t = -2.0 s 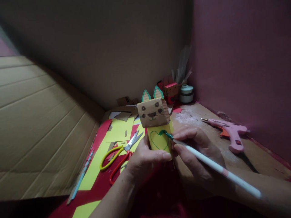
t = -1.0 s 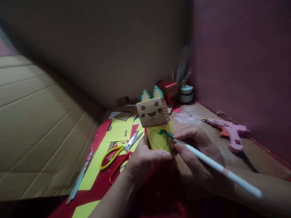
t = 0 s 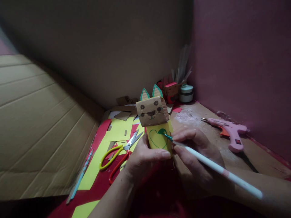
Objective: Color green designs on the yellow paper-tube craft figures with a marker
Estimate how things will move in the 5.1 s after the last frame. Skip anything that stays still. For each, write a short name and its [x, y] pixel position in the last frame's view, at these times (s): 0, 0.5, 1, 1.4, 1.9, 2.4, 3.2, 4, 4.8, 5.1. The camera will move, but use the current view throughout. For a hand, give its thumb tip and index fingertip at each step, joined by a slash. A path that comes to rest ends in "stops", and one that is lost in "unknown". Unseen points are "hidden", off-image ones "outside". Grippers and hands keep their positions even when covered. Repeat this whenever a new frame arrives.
white brush marker with green tip: [213, 165] [213, 167] [214, 165] [213, 163] [217, 165] stops

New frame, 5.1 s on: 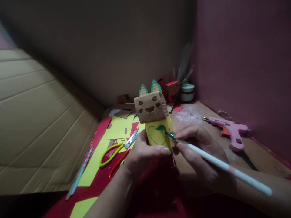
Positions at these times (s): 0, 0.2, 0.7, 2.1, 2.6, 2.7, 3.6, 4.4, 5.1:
cardboard animal figure with yellow body: [155, 120] [154, 120] [154, 120] [154, 120] [154, 120] [154, 120] [154, 121] [149, 119] [148, 119]
white brush marker with green tip: [219, 163] [220, 165] [222, 166] [219, 163] [220, 165] [220, 164] [214, 163] [203, 165] [202, 162]
left hand: [174, 152]/[172, 134] [172, 151]/[170, 132] [173, 151]/[170, 133] [174, 152]/[172, 131] [173, 152]/[171, 133] [173, 152]/[171, 133] [173, 152]/[173, 133] [166, 148]/[166, 129] [162, 151]/[167, 128]
right hand: [176, 145]/[178, 143] [178, 147]/[179, 147] [178, 146]/[178, 149] [176, 144]/[177, 141] [177, 146]/[177, 145] [176, 144]/[177, 142] [175, 145]/[175, 139] [172, 151]/[167, 148] [171, 145]/[165, 140]

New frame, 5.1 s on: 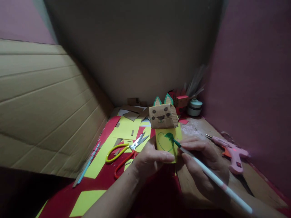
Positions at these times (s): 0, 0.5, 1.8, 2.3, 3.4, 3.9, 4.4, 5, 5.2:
left hand: [177, 159]/[180, 140] [176, 159]/[179, 137] [179, 160]/[179, 141] [180, 161]/[179, 142] [181, 160]/[178, 139] [182, 161]/[179, 142] [181, 161]/[179, 140] stops

